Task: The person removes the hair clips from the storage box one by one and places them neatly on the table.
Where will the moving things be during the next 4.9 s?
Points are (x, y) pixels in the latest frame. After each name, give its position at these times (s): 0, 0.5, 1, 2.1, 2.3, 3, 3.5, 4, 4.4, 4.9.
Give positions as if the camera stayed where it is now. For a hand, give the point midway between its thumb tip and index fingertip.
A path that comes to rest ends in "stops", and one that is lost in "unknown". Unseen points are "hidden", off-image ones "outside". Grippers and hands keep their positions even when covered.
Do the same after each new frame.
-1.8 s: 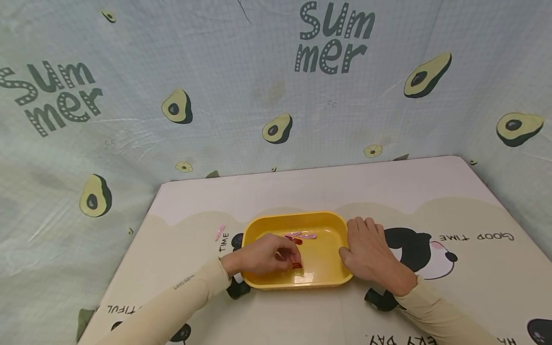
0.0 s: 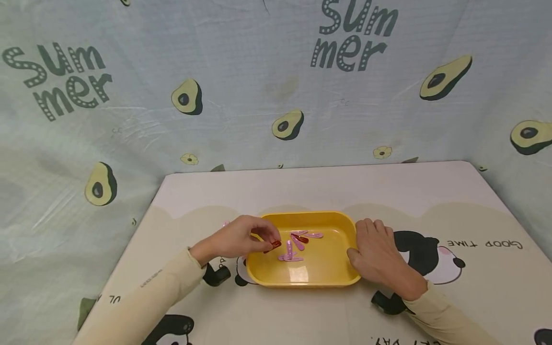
red hair clip: (275, 245) (261, 237) (249, 230) (226, 222) (224, 223) (218, 225) stops
left hand: (271, 246) (258, 239) (246, 232) (224, 221) (221, 221) (215, 222) stops

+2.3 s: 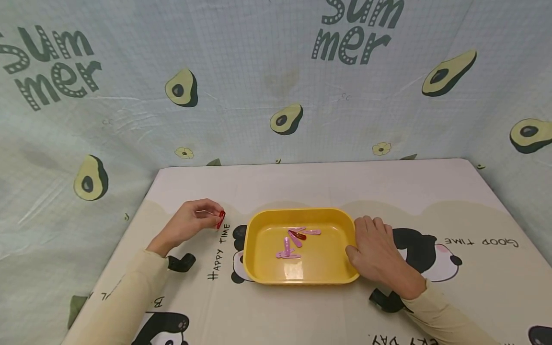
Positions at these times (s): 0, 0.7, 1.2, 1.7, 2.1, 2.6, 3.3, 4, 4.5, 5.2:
left hand: (217, 217) (211, 219) (212, 219) (213, 219) (214, 219) (212, 216) (210, 215) (212, 208) (223, 206) (246, 206)

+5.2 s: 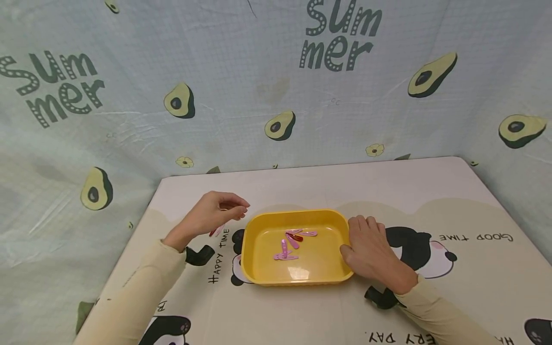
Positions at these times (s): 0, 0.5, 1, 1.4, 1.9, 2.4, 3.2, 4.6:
left hand: (242, 210) (262, 212) (280, 218) (291, 225) (294, 237) (292, 238) (289, 243) (290, 244)

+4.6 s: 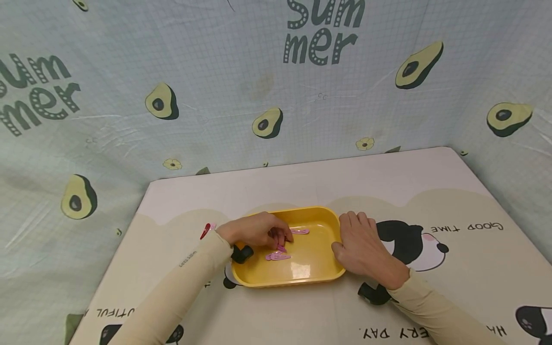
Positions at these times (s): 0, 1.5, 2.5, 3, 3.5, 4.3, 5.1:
pink hair clip: (281, 248) (278, 246) (271, 238) (260, 233) (246, 228) (223, 220) (205, 220)
left hand: (281, 244) (281, 241) (272, 233) (261, 229) (247, 225) (224, 214) (204, 214)

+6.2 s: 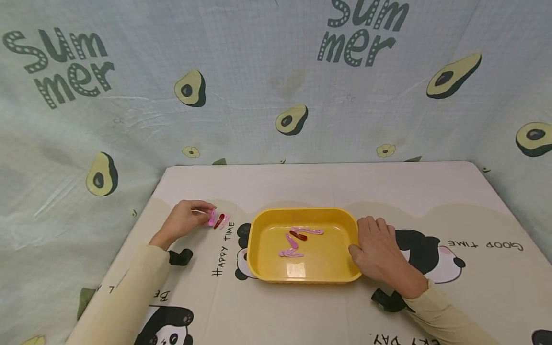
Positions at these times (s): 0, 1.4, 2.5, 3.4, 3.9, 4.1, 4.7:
left hand: (210, 213) (211, 216) (211, 216) (217, 204) (234, 203) (241, 204) (266, 212)

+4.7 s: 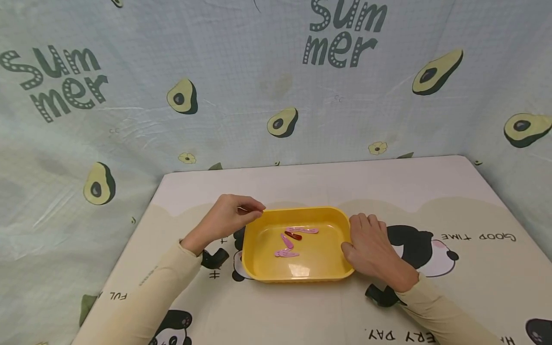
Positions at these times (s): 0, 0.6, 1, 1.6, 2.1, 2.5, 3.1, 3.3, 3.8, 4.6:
light pink hair clip: (287, 254) (287, 254) (287, 254) (287, 254) (287, 254) (287, 254) (294, 254) stops
left hand: (258, 213) (279, 224) (289, 231) (295, 240) (296, 245) (297, 250) stops

